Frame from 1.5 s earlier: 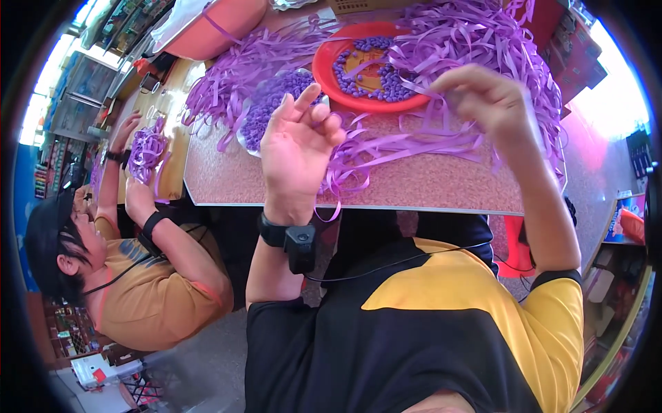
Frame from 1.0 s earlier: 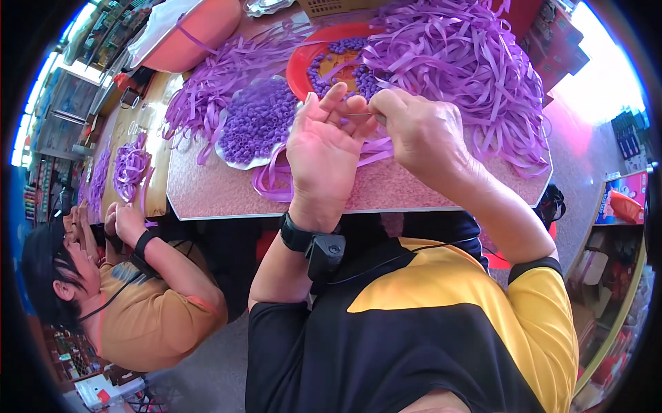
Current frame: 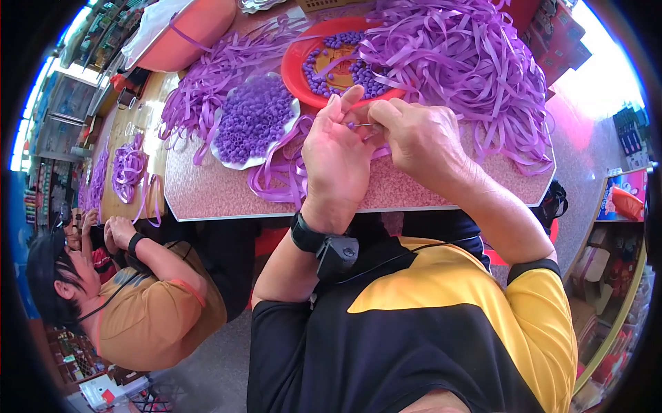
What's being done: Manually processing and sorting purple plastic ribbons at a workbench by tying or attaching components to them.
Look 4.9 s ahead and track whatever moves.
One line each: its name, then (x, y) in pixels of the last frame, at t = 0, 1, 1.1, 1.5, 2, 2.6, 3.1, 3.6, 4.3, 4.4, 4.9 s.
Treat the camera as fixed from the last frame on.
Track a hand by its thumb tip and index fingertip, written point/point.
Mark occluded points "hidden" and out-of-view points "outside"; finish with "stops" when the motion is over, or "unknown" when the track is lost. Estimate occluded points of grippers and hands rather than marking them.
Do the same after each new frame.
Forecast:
thin metal threading needle: (363, 125) (354, 118) (353, 117) (357, 117) (361, 122) (380, 118) (362, 106) (366, 107) stops
small purple bead: (352, 126) hidden hidden hidden hidden hidden (333, 103) (352, 103) stops
left hand: (327, 102)/(361, 90) (296, 84)/(341, 76) (296, 86)/(342, 78) (306, 88)/(349, 86) (314, 83)/(356, 84) (361, 118)/(376, 118) (322, 106)/(341, 102) (335, 106)/(356, 100) (342, 107)/(361, 100) (343, 106)/(360, 100) (346, 108)/(353, 100)
right hand: (388, 125)/(376, 118) (370, 124)/(369, 122) (371, 123)/(368, 121) (376, 116)/(371, 110) (377, 125)/(371, 116) (386, 124)/(379, 116) (390, 105)/(383, 99) (389, 107)/(385, 101) (393, 105)/(388, 99) (393, 106)/(386, 99) (388, 113)/(379, 106)

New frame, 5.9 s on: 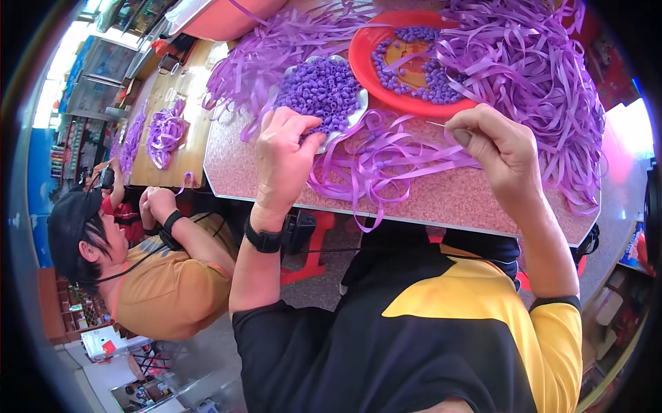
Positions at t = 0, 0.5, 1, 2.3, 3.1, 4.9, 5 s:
thin metal threading needle: (437, 124) (423, 124) (455, 125) (570, 126) (540, 128) (525, 107) (510, 106)
purple ribbon strip: hidden hidden hidden (517, 122) (300, 86) (459, 150) (462, 144)
small purple bead: hidden (366, 113) (440, 121) hidden hidden hidden hidden
left hand: (317, 135)/(315, 124) (355, 114)/(369, 106) (430, 120)/(447, 112) (512, 114)/(513, 112) (255, 52)/(264, 45) (468, 105)/(474, 101) (470, 113)/(475, 112)
right hand: (462, 132)/(456, 128) (458, 136)/(444, 122) (487, 143)/(470, 129) (578, 151)/(576, 132) (558, 154)/(550, 134) (537, 126)/(535, 114) (537, 118)/(532, 105)

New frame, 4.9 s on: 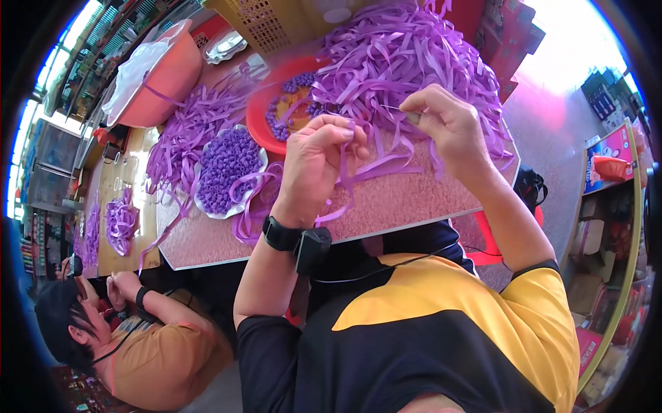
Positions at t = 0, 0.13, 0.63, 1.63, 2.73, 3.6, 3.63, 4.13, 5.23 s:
thin metal threading needle: (392, 107) (376, 114) (359, 128) (368, 125) (403, 96) (372, 112) (371, 113) (347, 125) (354, 117)
purple ribbon strip: (344, 170) (346, 164) (345, 204) (345, 198) (291, 140) hidden hidden hidden hidden
small purple bead: hidden hidden hidden hidden hidden hidden hidden (327, 124) (340, 118)
left hand: (339, 130)/(344, 125) (345, 135)/(349, 132) (344, 135)/(349, 132) (345, 137)/(344, 138) (250, 168)/(250, 169) (302, 131)/(298, 126) (301, 130)/(298, 125) (320, 128)/(325, 121) (332, 124)/(336, 116)
right hand: (410, 118)/(404, 108) (406, 111)/(395, 103) (388, 124)/(374, 116) (397, 117)/(387, 108) (422, 83)/(419, 83) (398, 112)/(388, 110) (398, 113)/(387, 111) (386, 125)/(366, 119) (374, 123)/(357, 110)

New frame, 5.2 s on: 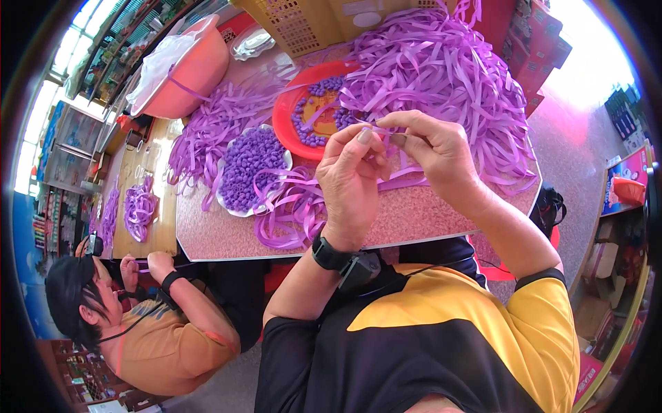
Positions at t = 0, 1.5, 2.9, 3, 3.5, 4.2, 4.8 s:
thin metal threading needle: (381, 128) (378, 143) (370, 152) (372, 152) (371, 158) (362, 165) (403, 100)
small purple bead: (367, 128) (364, 141) hidden hidden hidden hidden hidden
small purple bead: hidden hidden hidden hidden (254, 164) (346, 169) hidden
left hand: (358, 134)/(363, 126) (360, 146)/(364, 137) (244, 176)/(239, 169) (248, 180)/(240, 172) (253, 171)/(250, 169) (342, 173)/(345, 159) (363, 162)/(362, 148)
right hand: (401, 135)/(385, 122) (396, 150)/(383, 141) (391, 155)/(383, 144) (391, 155)/(384, 145) (393, 160)/(385, 150) (390, 164)/(378, 157) (425, 119)/(414, 98)

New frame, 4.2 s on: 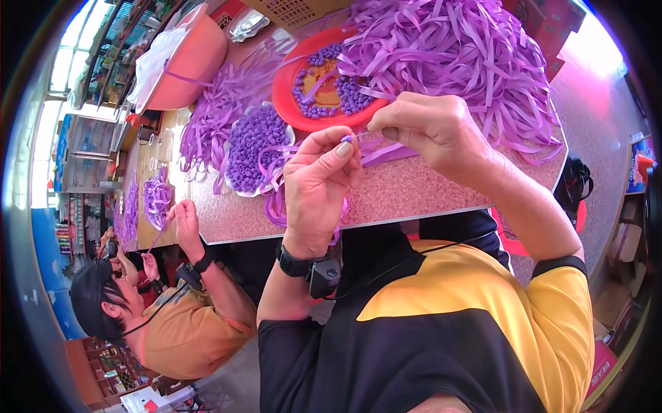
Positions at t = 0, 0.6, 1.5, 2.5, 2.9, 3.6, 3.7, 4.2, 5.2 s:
thin metal threading needle: (363, 134) (395, 58) (418, 47) (393, 137) (385, 144) (373, 155) (373, 155) (373, 156) (381, 156)
purple ribbon strip: hidden hidden (373, 139) (379, 172) (376, 165) (381, 180) stops
small purple bead: (346, 139) hidden hidden hidden hidden hidden hidden hidden (372, 162)
left hand: (341, 145)/(345, 129) (363, 131)/(362, 115) (389, 117)/(390, 108) (364, 174)/(362, 173) (341, 172)/(339, 168) (356, 165)/(359, 164) stops
right hand: (395, 130)/(380, 124) (424, 76)/(408, 54) (440, 51)/(432, 51) (403, 136)/(407, 132) (423, 132)/(430, 129) (396, 147)/(388, 140) (396, 147)/(387, 140) (396, 146)/(389, 140) (399, 149)/(394, 144)

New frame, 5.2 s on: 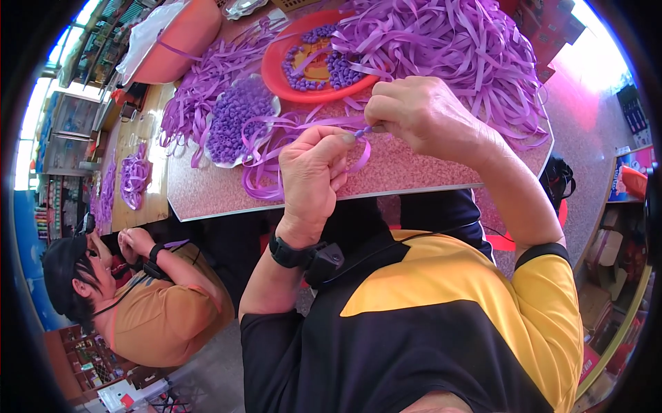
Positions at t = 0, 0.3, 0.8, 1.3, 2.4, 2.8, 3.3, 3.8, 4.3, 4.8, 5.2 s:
thin metal threading needle: (368, 128) (374, 125) (421, 53) (413, 41) (365, 82) (369, 95) (379, 88) (374, 95) (374, 99) (370, 100) hidden
purple ribbon strip: (365, 155) (364, 155) (321, 103) (297, 135) hidden hidden hidden hidden hidden hidden hidden
small purple bead: hidden hidden hidden hidden (340, 78) (359, 96) hidden hidden hidden hidden hidden
left hand: (344, 135)/(345, 135) (366, 134)/(364, 122) (278, 137)/(277, 136) (266, 141)/(262, 136) (332, 81)/(334, 74) (357, 103)/(350, 90) (254, 133)/(249, 127) (240, 146)/(232, 140) (236, 146)/(232, 141) (229, 135)/(226, 133) (236, 149)/(233, 140)
right hand: (386, 122)/(382, 116) (389, 122)/(386, 114) (437, 54)/(436, 48) (433, 46)/(420, 38) (406, 85)/(393, 75) (402, 95)/(388, 86) (395, 95)/(390, 84) (394, 100)/(392, 93) stops

